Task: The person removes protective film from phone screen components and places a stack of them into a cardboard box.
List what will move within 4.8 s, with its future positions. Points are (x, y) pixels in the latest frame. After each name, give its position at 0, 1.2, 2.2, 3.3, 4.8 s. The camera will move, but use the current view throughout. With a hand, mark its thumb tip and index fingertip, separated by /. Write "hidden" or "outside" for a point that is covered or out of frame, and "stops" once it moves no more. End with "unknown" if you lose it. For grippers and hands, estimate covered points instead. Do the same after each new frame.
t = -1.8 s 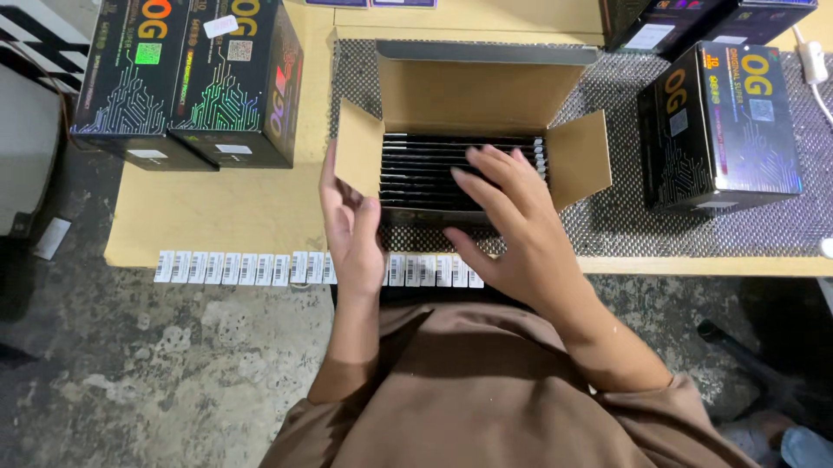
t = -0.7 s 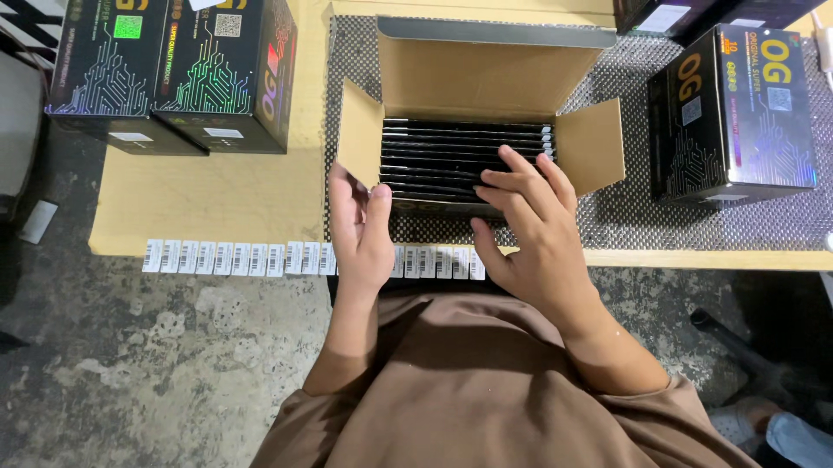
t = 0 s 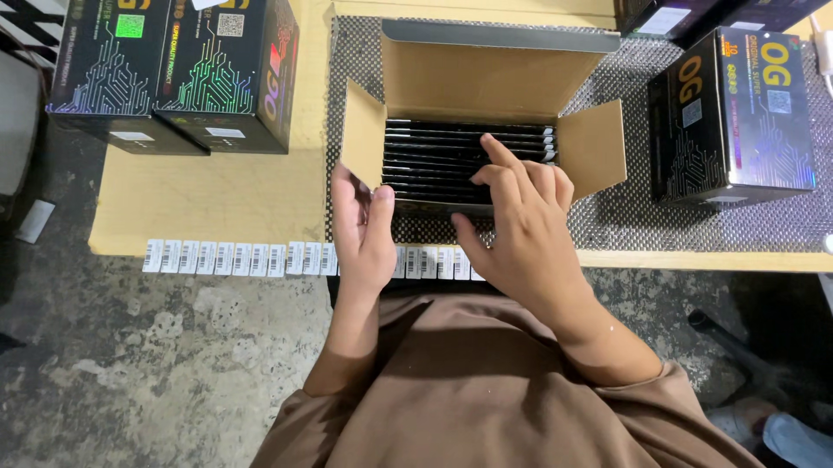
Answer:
black OG cardboard box: (470, 155) (472, 154) (465, 160) (637, 106) (655, 120)
left hand: (384, 190)/(360, 149) (397, 162)/(367, 108) (402, 185)/(393, 159) (637, 210)/(603, 133) (630, 181)/(612, 105)
right hand: (460, 220)/(479, 183) (537, 151)/(551, 133) (541, 195)/(532, 161) (597, 169)/(677, 154) (609, 228)/(641, 199)

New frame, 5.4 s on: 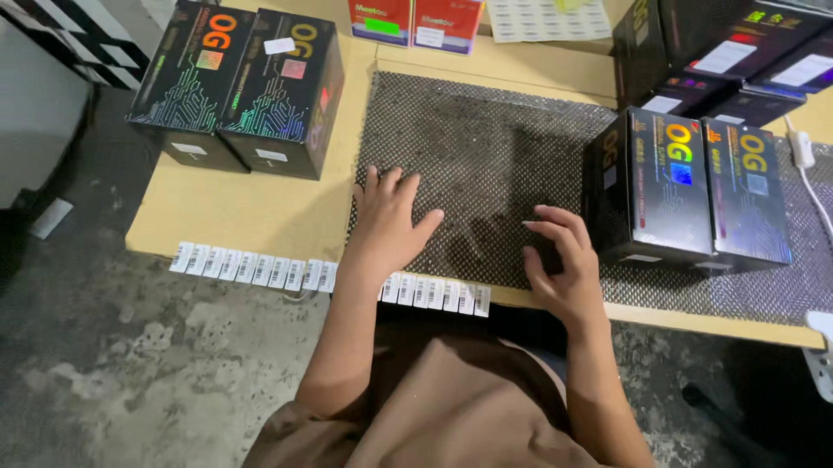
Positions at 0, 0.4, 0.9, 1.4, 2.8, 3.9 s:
left hand: (441, 210)/(415, 179) (433, 233)/(408, 186) (432, 236)/(409, 188) stops
right hand: (526, 246)/(530, 222) (501, 251)/(505, 230) (503, 249)/(506, 235) (530, 242)/(550, 202) (551, 235)/(549, 232) (526, 249)/(525, 246)

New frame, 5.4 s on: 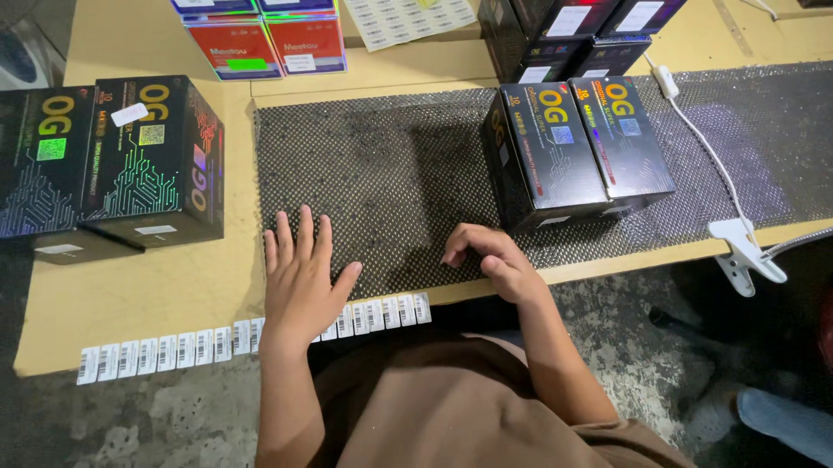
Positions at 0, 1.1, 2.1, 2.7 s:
left hand: (359, 264)/(325, 221) (377, 265)/(348, 228) (380, 276)/(350, 229) (380, 276)/(350, 229)
right hand: (485, 264)/(447, 262) (446, 253)/(446, 250) stops

